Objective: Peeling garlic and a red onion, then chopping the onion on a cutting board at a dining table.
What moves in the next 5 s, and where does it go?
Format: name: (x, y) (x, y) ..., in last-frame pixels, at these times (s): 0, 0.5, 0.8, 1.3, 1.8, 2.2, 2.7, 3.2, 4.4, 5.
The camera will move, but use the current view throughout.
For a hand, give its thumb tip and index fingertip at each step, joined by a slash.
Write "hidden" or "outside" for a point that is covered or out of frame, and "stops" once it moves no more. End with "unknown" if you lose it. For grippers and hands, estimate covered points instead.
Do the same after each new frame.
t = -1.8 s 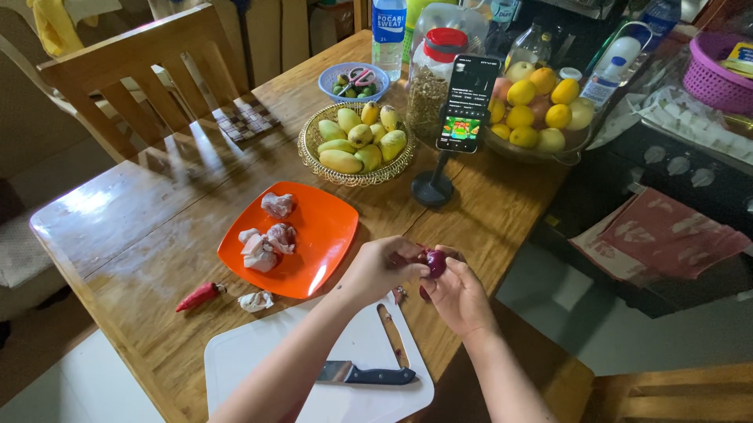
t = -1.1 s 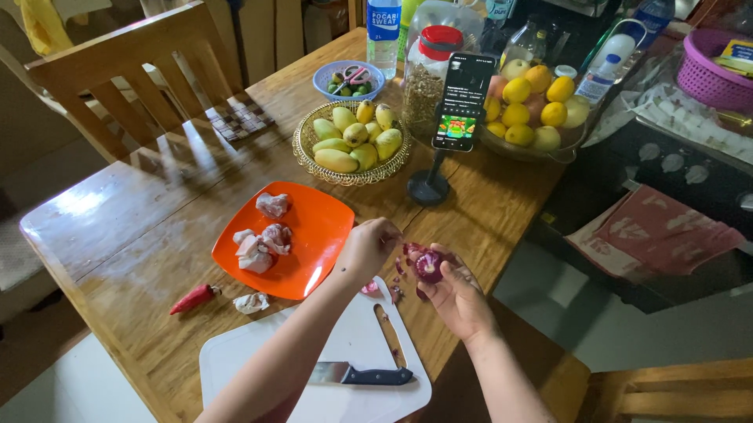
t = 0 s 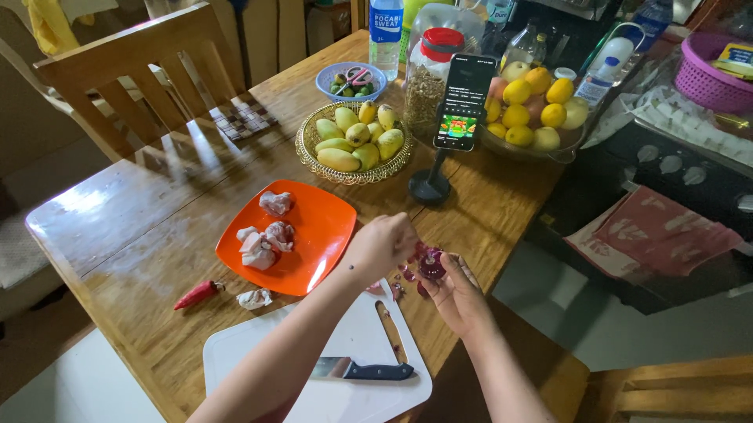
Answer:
red onion: (432, 263) (428, 263) (374, 280) (210, 368) (297, 395) (289, 387) (290, 382) (290, 379) (291, 390) (266, 403)
black-handled kitchen knife: (352, 370) (352, 370) (352, 370) (342, 372) (359, 376) (343, 383) (303, 382) (308, 382) (313, 385) (312, 389)
left hand: (412, 250)/(406, 239) (398, 268)/(418, 238) (378, 304)/(388, 267) (223, 380)/(205, 356) (306, 415)/(289, 386) (272, 408)/(267, 380) (294, 397)/(280, 383) (294, 393)/(283, 384) (292, 408)/(280, 396) (285, 402)/(262, 402)
right hand: (446, 257)/(442, 259) (444, 253)/(430, 254) (398, 270)/(391, 270) (390, 397)/(368, 368) (366, 402)/(362, 388) (347, 406)/(354, 408) (311, 401)/(323, 396) (319, 408)/(331, 400) (327, 418)/(332, 399) (325, 413)/(334, 398)

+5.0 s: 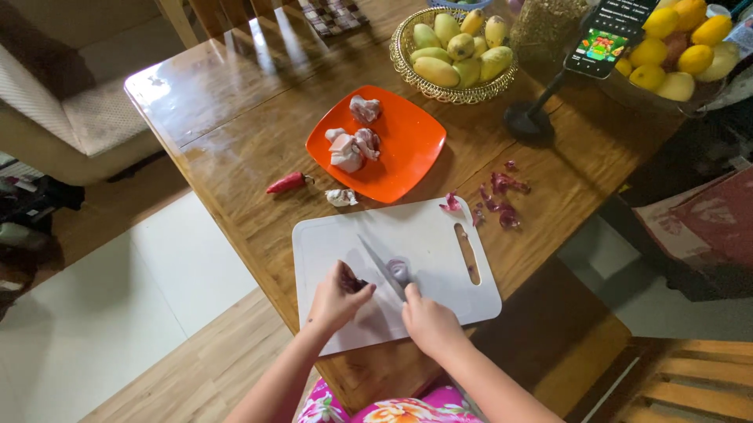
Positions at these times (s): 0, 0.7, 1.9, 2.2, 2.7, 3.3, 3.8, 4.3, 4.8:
red onion: (356, 284) (370, 278) stops
black-handled kitchen knife: (394, 283) (403, 292) (396, 296) (398, 296) (395, 292) (392, 299) stops
left hand: (374, 287)/(351, 283) (368, 283)/(371, 279) (364, 281)/(368, 276) (366, 282)/(365, 279) (364, 286)/(365, 278) (366, 283)/(364, 280) (363, 283)/(362, 282) stops
right hand: (405, 305)/(413, 295) (409, 312)/(415, 302) (407, 318)/(413, 305) (409, 320)/(413, 310) (402, 316)/(407, 307) stops

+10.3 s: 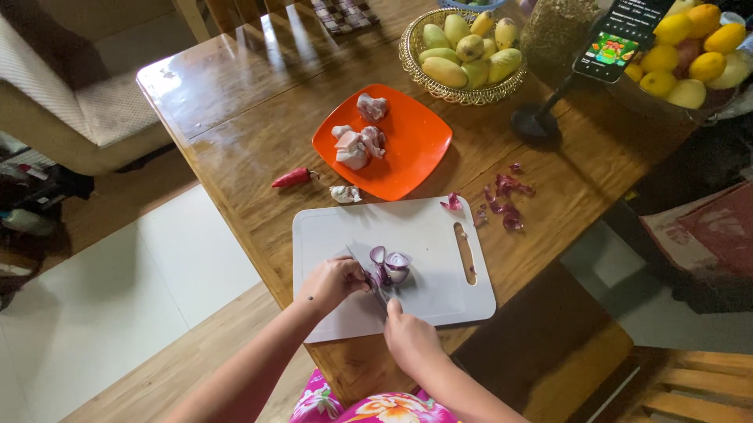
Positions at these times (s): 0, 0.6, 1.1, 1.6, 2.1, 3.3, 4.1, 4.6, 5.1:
red onion: (380, 273) (383, 273) (389, 273) (393, 273) (375, 236) (363, 283) stops
black-handled kitchen knife: (384, 297) (388, 299) (417, 315) (383, 343) (386, 306) (378, 288) (376, 292) stops
left hand: (367, 288)/(359, 280) (371, 295)/(380, 288) (379, 288)/(382, 284) (399, 272)/(406, 253) (367, 226)/(376, 215) (362, 288)/(362, 280) (360, 287)/(354, 281) (359, 288)/(355, 283) (354, 288)/(350, 285)
right hand: (391, 321)/(397, 311) (395, 315)/(400, 305) (434, 349)/(448, 336) (390, 362)/(400, 349) (390, 324)/(399, 322) (388, 318)/(393, 295) (385, 317)/(390, 296) (384, 319)/(388, 298) (377, 322)/(384, 304)

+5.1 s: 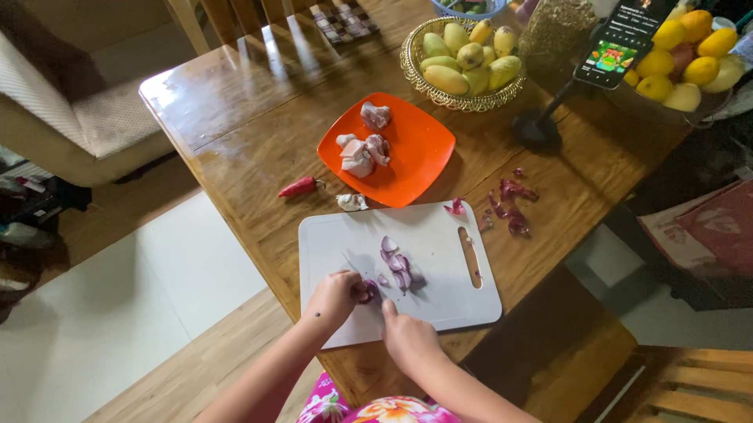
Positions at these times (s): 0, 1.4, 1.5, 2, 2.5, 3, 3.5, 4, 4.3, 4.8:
red onion: (367, 289) (371, 285) (372, 285) (386, 275) (387, 279) (389, 275) (400, 274) (408, 271) (401, 279) (397, 281)
black-handled kitchen knife: (380, 298) (375, 299) (374, 296) (383, 294) (381, 300) (380, 300) (415, 286) (436, 295) (466, 282) (435, 297)
left hand: (363, 294)/(359, 291) (357, 296)/(357, 291) (358, 294)/(356, 291) (364, 293)/(366, 292) (359, 293)/(364, 292) (364, 291)/(362, 290) (405, 300)/(410, 285) (404, 291)/(411, 284) (397, 271)/(405, 246) (385, 278)/(392, 254)
right hand: (387, 328)/(393, 310) (387, 324)/(389, 304) (385, 316)/(389, 307) (396, 322)/(401, 300) (391, 331)/(397, 310) (389, 331)/(396, 311) (426, 310)/(430, 296) (449, 309)/(456, 303) (483, 301)/(487, 288) (445, 317)/(446, 302)

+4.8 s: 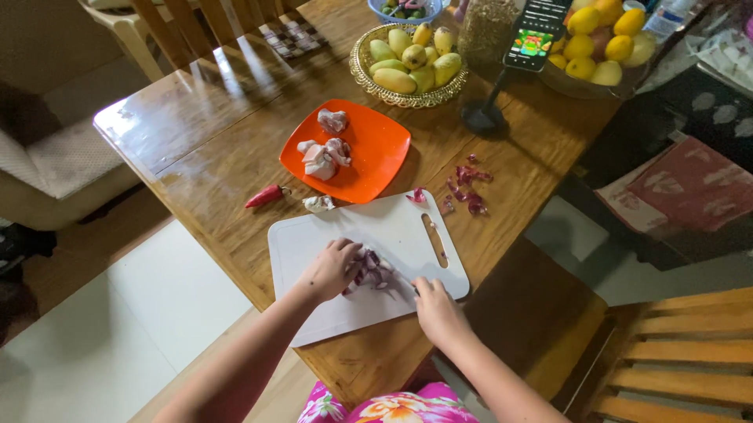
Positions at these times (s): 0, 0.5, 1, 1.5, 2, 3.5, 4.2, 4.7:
red onion: (368, 270) (373, 270) (363, 264) (360, 264) (353, 255) (383, 129) (375, 134) (375, 134)
black-handled kitchen knife: (405, 280) (392, 296) (378, 307) (374, 312) (371, 307) (399, 159) (405, 153) (397, 146)
left hand: (356, 269)/(361, 246) (386, 275)/(368, 245) (368, 264)/(359, 246) (365, 264)/(357, 250) (357, 251)/(355, 242) (387, 132)/(387, 126) (357, 108)/(360, 109) (373, 127)/(375, 114)
right hand: (416, 297)/(416, 283) (400, 314)/(400, 288) (376, 324)/(376, 298) (371, 323)/(374, 299) (373, 321)/(370, 291) (396, 167)/(399, 149) (402, 159)/(408, 140) (394, 153)/(399, 132)

